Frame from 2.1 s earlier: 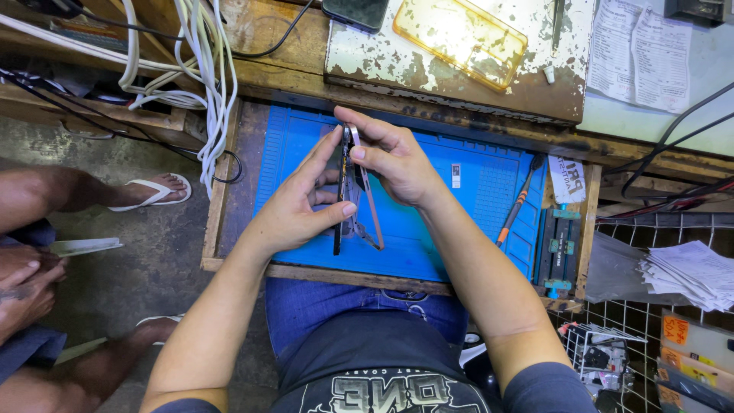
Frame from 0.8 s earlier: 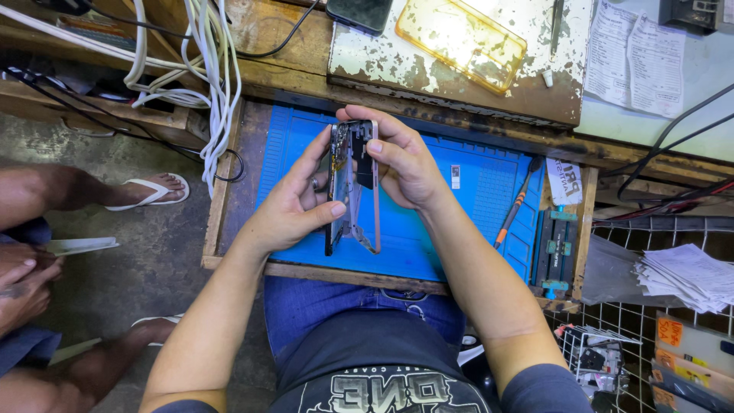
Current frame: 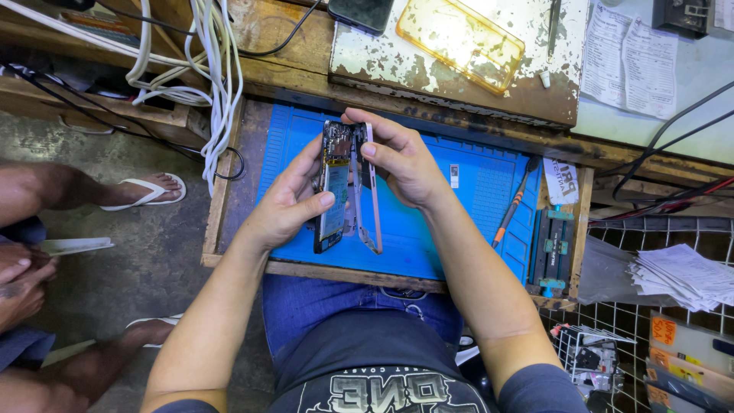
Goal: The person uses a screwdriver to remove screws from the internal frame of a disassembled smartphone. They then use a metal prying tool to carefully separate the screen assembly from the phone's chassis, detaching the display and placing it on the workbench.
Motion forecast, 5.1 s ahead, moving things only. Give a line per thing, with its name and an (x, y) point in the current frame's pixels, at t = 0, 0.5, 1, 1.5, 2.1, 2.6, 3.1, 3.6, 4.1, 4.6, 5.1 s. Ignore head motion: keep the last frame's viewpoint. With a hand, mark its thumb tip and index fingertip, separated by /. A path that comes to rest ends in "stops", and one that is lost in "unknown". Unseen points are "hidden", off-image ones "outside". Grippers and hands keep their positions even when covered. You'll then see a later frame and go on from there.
smartphone body with exposed battery: (333, 186) (331, 186) (327, 186) (325, 181) (350, 164) (361, 147) (358, 144) (344, 153) (349, 154) stops
pink phone inner frame: (367, 187) (369, 183) (382, 176) (425, 196) (411, 197) (417, 202) (417, 202) (427, 206) (435, 204) stops
pointed metal tweezers: hidden hidden hidden hidden (460, 259) (447, 226) (504, 200) (479, 190) hidden hidden hidden
left hand: (333, 199)/(332, 132) (333, 200)/(332, 134) (321, 199)/(327, 137) (317, 193)/(323, 132) (337, 167)/(351, 117) (349, 153)/(363, 101) (349, 150)/(360, 97) (335, 158)/(344, 109) (340, 161)/(351, 111) stops
right hand: (365, 147)/(350, 112) (371, 139)/(357, 108) (390, 129)/(372, 102) (440, 145)/(415, 132) (429, 166)/(436, 140) (451, 234)/(460, 213) (506, 214)/(514, 201) (447, 210)/(450, 196) (445, 185)/(450, 178) (447, 178)/(450, 177) (441, 170)/(448, 174)

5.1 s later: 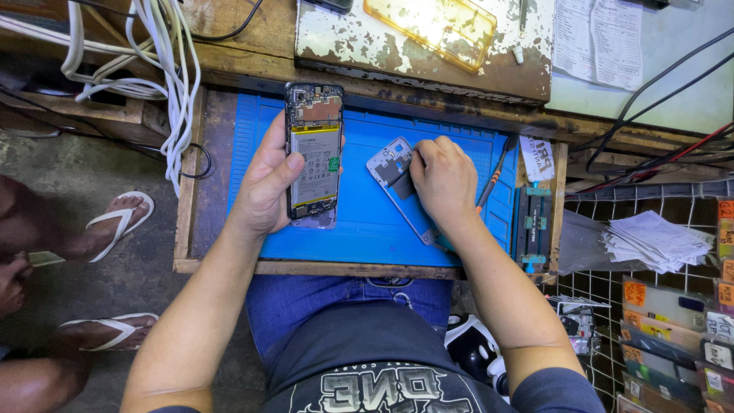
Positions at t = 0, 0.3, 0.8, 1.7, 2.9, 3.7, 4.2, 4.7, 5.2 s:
smartphone body with exposed battery: (313, 150) (314, 151) (318, 152) (318, 156) (315, 158) (355, 182) (385, 185) (401, 183) (401, 183)
pink phone inner frame: (407, 190) (407, 189) (409, 188) (404, 186) (402, 186) (440, 186) (457, 196) (462, 223) (476, 233)
left hand: (301, 158)/(313, 103) (301, 160)/(315, 103) (303, 162)/(317, 106) (305, 166)/(320, 111) (302, 169)/(317, 111) (356, 175)/(362, 144) (383, 194)/(357, 146) (405, 205)/(393, 142) (439, 245)/(425, 166)
right hand: (414, 155)/(422, 158) (418, 156)/(421, 155) (430, 170)/(433, 164) (420, 161)/(430, 167) (422, 160)/(428, 161) (467, 179)/(468, 172) (479, 190)/(476, 183) (468, 209)/(461, 206) (463, 212)/(459, 205)

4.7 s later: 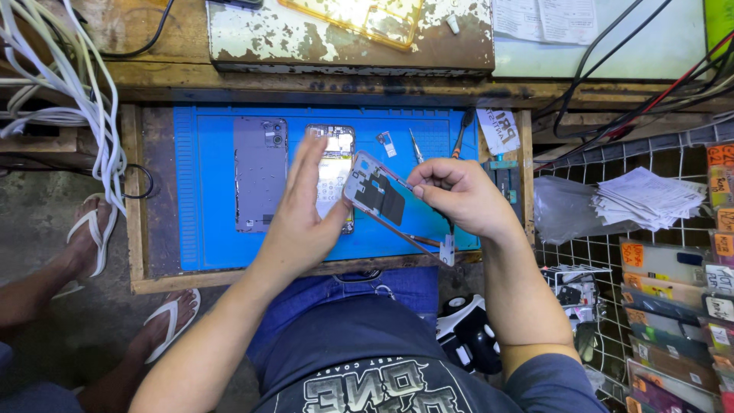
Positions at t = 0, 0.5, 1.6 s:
pink phone inner frame: (398, 208) (393, 220) (387, 230)
left hand: (346, 198)/(319, 137) (371, 235)/(354, 156) (385, 258)/(357, 166)
right hand: (416, 191)/(411, 189) (403, 196)/(399, 190) (390, 204)/(391, 197)

